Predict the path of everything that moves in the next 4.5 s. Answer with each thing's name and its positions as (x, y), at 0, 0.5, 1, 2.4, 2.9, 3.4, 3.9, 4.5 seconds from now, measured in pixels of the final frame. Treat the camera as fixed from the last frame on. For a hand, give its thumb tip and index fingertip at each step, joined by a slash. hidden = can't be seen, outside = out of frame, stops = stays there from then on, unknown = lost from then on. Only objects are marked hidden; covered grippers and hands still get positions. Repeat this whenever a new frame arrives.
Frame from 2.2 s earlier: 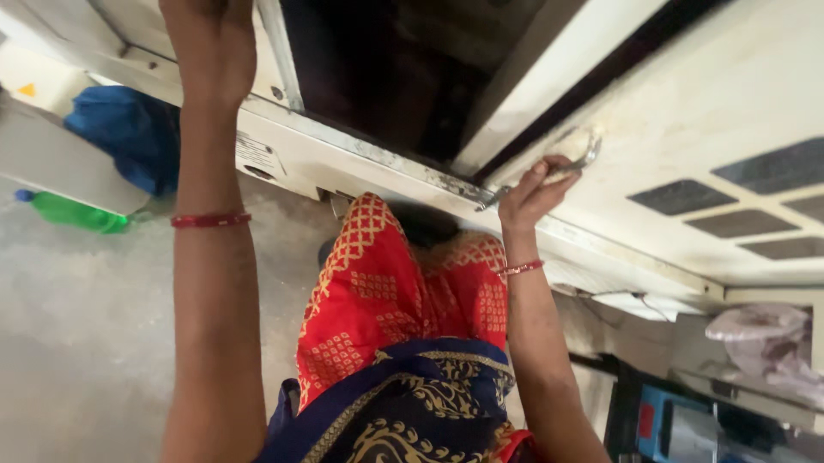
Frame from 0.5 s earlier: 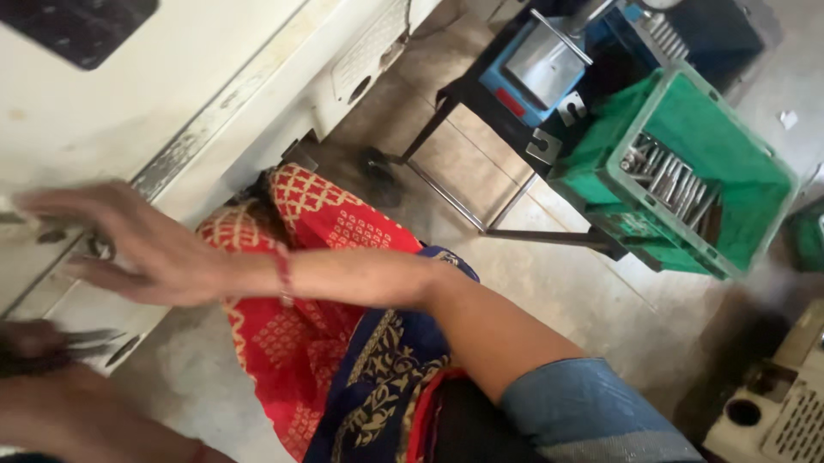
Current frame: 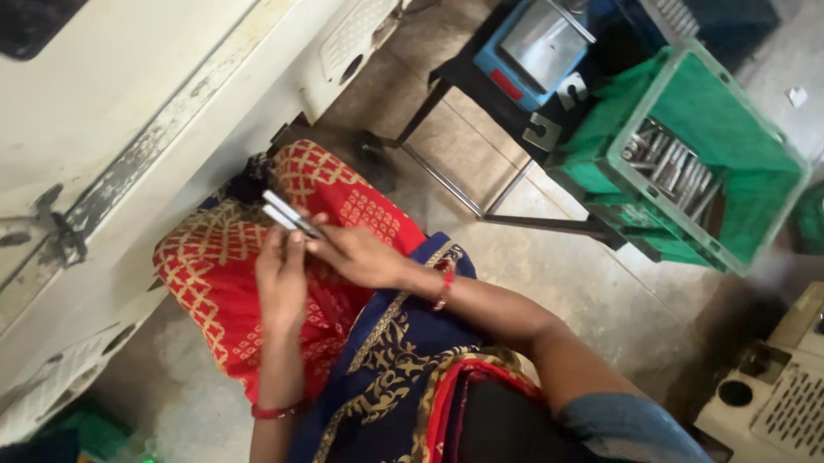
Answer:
steel rod: (286, 223) (236, 267) (215, 302) (237, 304) (223, 322) (213, 325) (215, 318) (242, 315)
steel rod: (299, 220) (343, 204) (302, 284) (288, 276) (298, 287) (294, 302) (275, 306) (305, 235)
left hand: (290, 228)/(293, 207) (205, 262)/(229, 224) (185, 308)/(223, 259) (235, 310)/(246, 261) (185, 326)/(233, 275) (180, 331)/(226, 284) (199, 331)/(237, 287) (239, 322)/(247, 265)
right hand: (312, 247)/(312, 246) (363, 229)/(356, 212) (331, 295)/(311, 275) (314, 278)/(298, 297) (319, 299)/(305, 279) (318, 311)/(299, 287) (303, 319)/(287, 298) (320, 266)/(303, 267)

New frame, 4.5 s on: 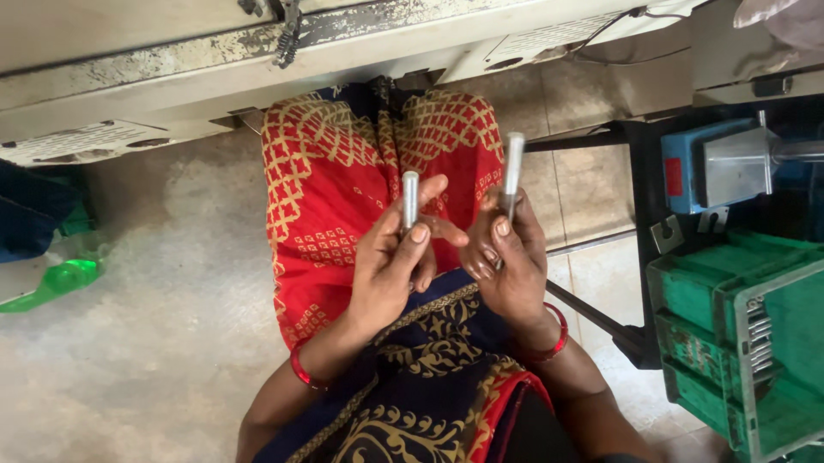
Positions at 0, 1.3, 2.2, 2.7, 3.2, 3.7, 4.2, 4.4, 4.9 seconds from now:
steel rod: (409, 219) (420, 236) (420, 234) (418, 235) (416, 240) (417, 238) (436, 225) (455, 218) (437, 236)
steel rod: (510, 186) (755, 200) (744, 190) (743, 187) (747, 188) (755, 189) (602, 212) (479, 216) (445, 232)
left hand: (412, 223)/(434, 181) (418, 217)/(440, 223) (415, 218)/(438, 222) (413, 221)/(436, 224) (413, 223)/(435, 227) (411, 224)/(435, 225) (432, 209)/(450, 199) (445, 209)/(460, 196) (446, 226)/(455, 211)
right hand: (505, 220)/(484, 212) (725, 189)/(732, 190) (710, 184)/(726, 190) (724, 179)/(739, 188) (727, 180)/(742, 188) (729, 182)/(753, 188) (588, 209)/(586, 208) (476, 255)/(485, 237) (455, 273)/(462, 250)

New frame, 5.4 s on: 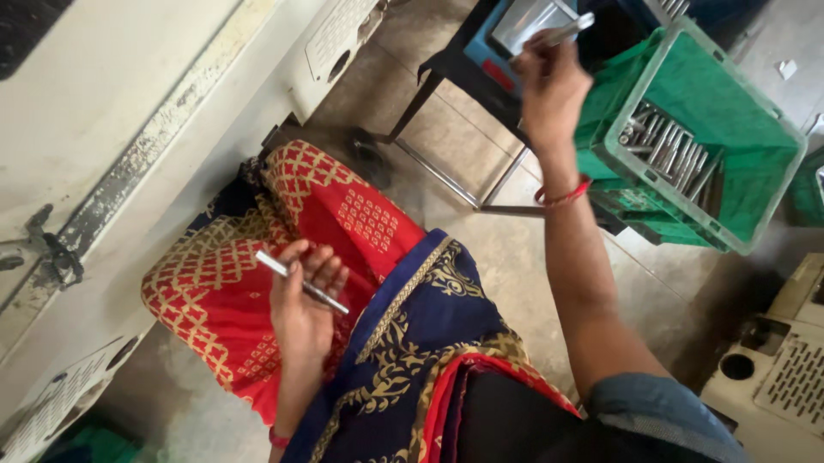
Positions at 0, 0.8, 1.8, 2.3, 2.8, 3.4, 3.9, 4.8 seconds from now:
steel rod: (556, 36) (563, 33) (569, 18) (576, 18) (571, 30) (572, 24) (574, 19) (615, 40)
left hand: (293, 264)/(304, 244) (294, 269)/(306, 253) (299, 271)/(310, 255) stops
right hand: (524, 57)/(530, 46) (530, 55)/(543, 50) (550, 28)/(564, 24) (549, 31)/(569, 27) (540, 50)/(551, 44) (541, 43)/(554, 39) (550, 29)/(565, 28) (584, 40)/(585, 39)

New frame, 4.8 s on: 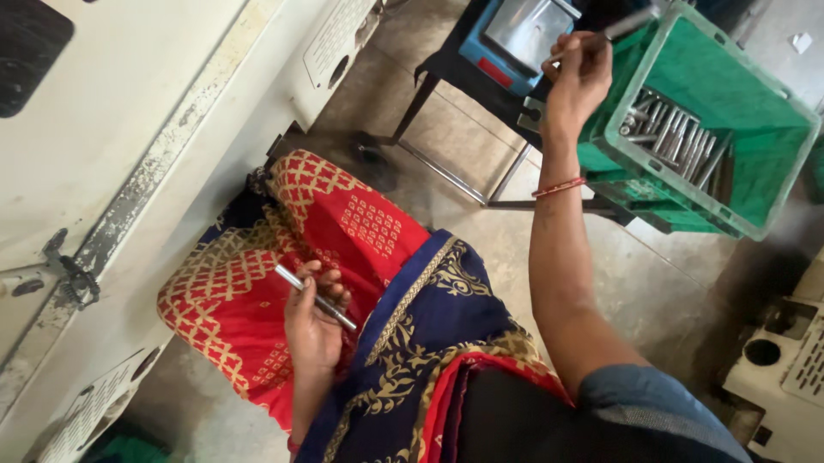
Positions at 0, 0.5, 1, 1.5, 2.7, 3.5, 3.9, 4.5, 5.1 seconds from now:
steel rod: (603, 37) (596, 56) (339, 260) (528, 128) (321, 267) (300, 295) (299, 296) (318, 285) (299, 292)
steel rod: (315, 297) (318, 294) (328, 267) (522, 133) (304, 264) (288, 319) (281, 316) (306, 298) (304, 304)
slotted metal snap gauge: (530, 114) (530, 114) (530, 114) (530, 114) (301, 288) (305, 301) (295, 305) (289, 303) (310, 314)
left hand: (306, 283)/(314, 267) (304, 278)/(317, 262) (327, 261)/(333, 235) (343, 265)/(361, 247) (275, 284)/(296, 272) (267, 295)/(284, 284) (256, 299)/(276, 286) (255, 301)/(277, 289) (274, 299)/(288, 297)
right hand: (571, 39)/(572, 38) (585, 52)/(575, 47) (352, 293)/(348, 269) (503, 138)/(522, 127) (317, 289)/(295, 268) (296, 324)/(294, 312) (293, 324)/(282, 305) (296, 316)/(298, 296) (302, 308)/(282, 290)

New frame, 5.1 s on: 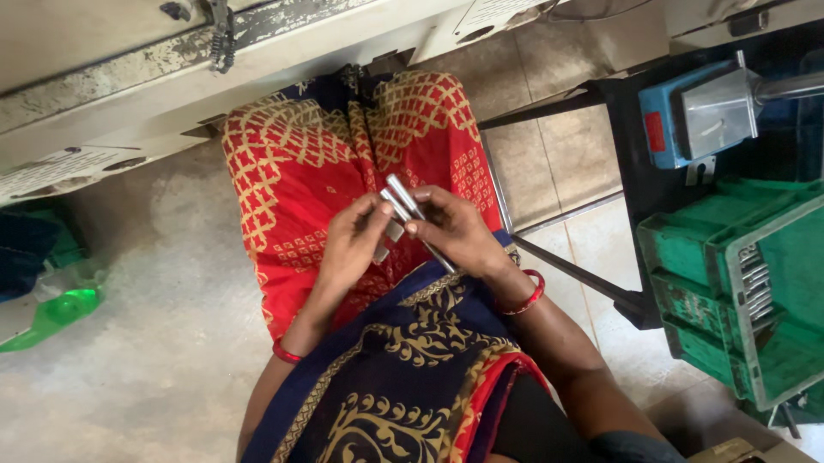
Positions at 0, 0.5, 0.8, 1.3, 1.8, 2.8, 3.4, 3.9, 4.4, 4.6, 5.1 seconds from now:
steel rod: (416, 212) (418, 215) (412, 214) (420, 209) (404, 224) (402, 221) (398, 215) (402, 221) (404, 211) (402, 210) (402, 223)
steel rod: (413, 225) (391, 231) (389, 229) (413, 211) (384, 231) (392, 228) (384, 235) (379, 236) (373, 232) (370, 236) (383, 244)
slotted metal snap gauge: (389, 238) (382, 227) (385, 230) (379, 226) (380, 234) (372, 238) (378, 231) (369, 230) (368, 227) (365, 232) (389, 233)
left hand: (382, 204)/(392, 211) (369, 194)/(389, 203) (374, 197)/(393, 202) (361, 196)/(381, 202) (364, 196)/(385, 205) (356, 197)/(375, 200) (357, 196)/(379, 206) (352, 199)/(371, 209) (350, 198)/(372, 209) (349, 199)/(373, 214) (366, 202)/(384, 217)
right hand: (410, 227)/(402, 201) (400, 234)/(403, 223) (396, 239)/(398, 223) (392, 244)/(401, 214) (394, 243)/(396, 226) (396, 241)/(390, 205) (393, 240)/(395, 220) (386, 247)/(396, 237) (384, 238)/(387, 234) (384, 240)/(384, 237) (382, 262)/(389, 243)

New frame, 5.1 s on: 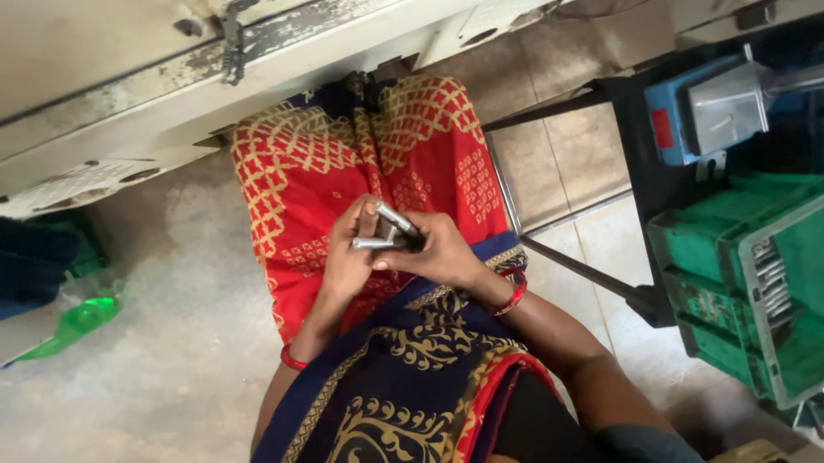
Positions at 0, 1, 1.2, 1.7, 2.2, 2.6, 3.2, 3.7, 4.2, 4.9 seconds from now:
steel rod: (403, 224) (640, 211) (650, 209) (620, 204) (565, 172) (461, 231) (404, 237) (391, 236) stops
steel rod: (385, 244) (632, 219) (646, 216) (622, 212) (559, 168) (444, 235) (389, 243) (385, 252) (386, 252) (379, 244)
slotted metal snap gauge: (390, 234) (677, 192) (689, 193) (675, 197) stops
left hand: (367, 203)/(386, 218) (442, 228)/(452, 219) (442, 235)/(449, 224) (449, 235)/(457, 225) (460, 219)/(467, 201) (463, 244)/(475, 212) (373, 234)/(397, 211) (342, 235)/(384, 198) (372, 247)/(377, 192) (349, 238)/(376, 197)
right hand: (383, 263)/(391, 244) (666, 204)/(662, 195) (676, 206)/(675, 194) (626, 200)/(614, 198) (547, 184)/(537, 179) (439, 245)/(436, 234) (411, 267)/(394, 250) (411, 267)/(383, 263) (413, 263)/(386, 259) (401, 269)/(377, 259)

